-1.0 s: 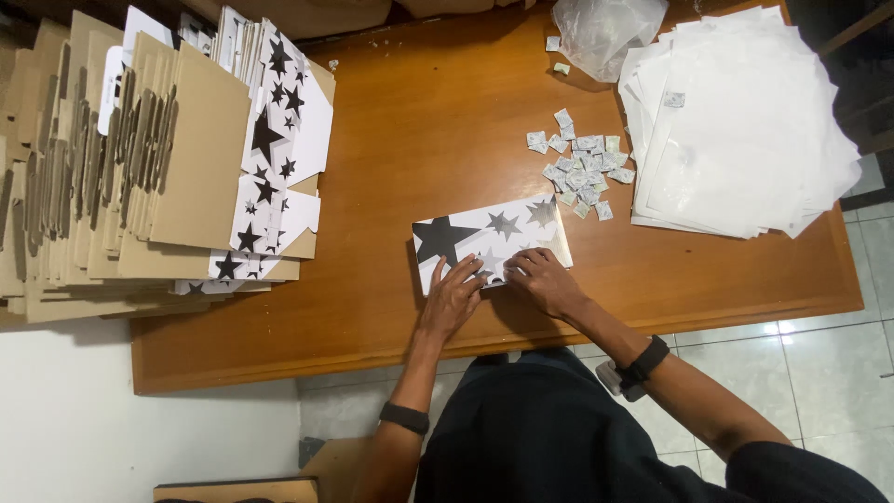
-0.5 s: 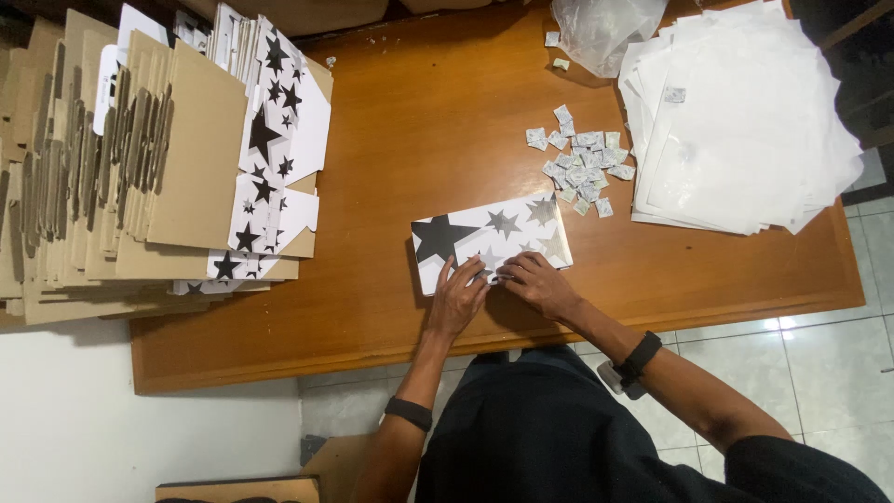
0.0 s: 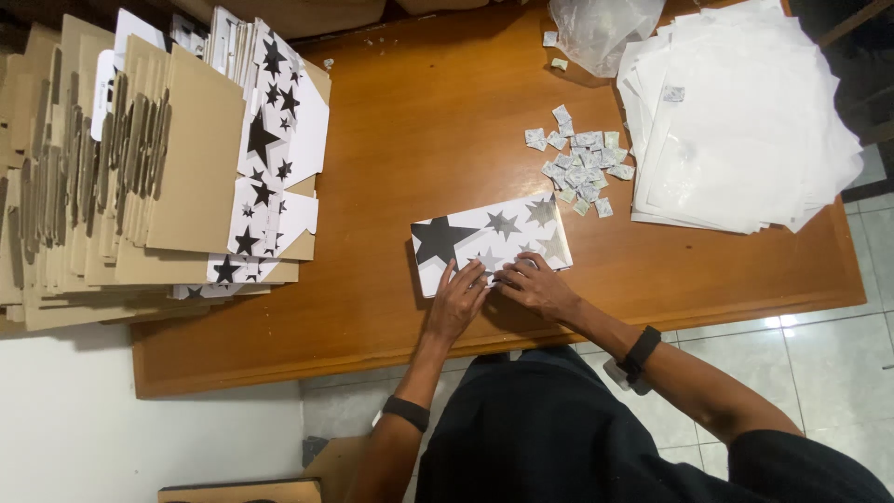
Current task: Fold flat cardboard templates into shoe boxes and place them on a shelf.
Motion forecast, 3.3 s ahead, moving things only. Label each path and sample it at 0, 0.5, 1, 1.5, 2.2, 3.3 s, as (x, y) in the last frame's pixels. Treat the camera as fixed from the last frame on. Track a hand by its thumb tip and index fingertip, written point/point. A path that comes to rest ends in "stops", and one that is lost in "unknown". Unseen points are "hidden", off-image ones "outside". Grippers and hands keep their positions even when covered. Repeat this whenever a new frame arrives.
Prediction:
left hand: (487, 291)/(486, 279) (483, 291)/(485, 284) (484, 292)/(485, 286) (487, 292)/(486, 289) (484, 293)/(487, 281) (574, 299)/(518, 282)
right hand: (521, 292)/(500, 284) (517, 294)/(495, 283) (520, 294)/(502, 277) (515, 290)/(505, 280) (500, 289)/(497, 277) (560, 205)/(547, 193)

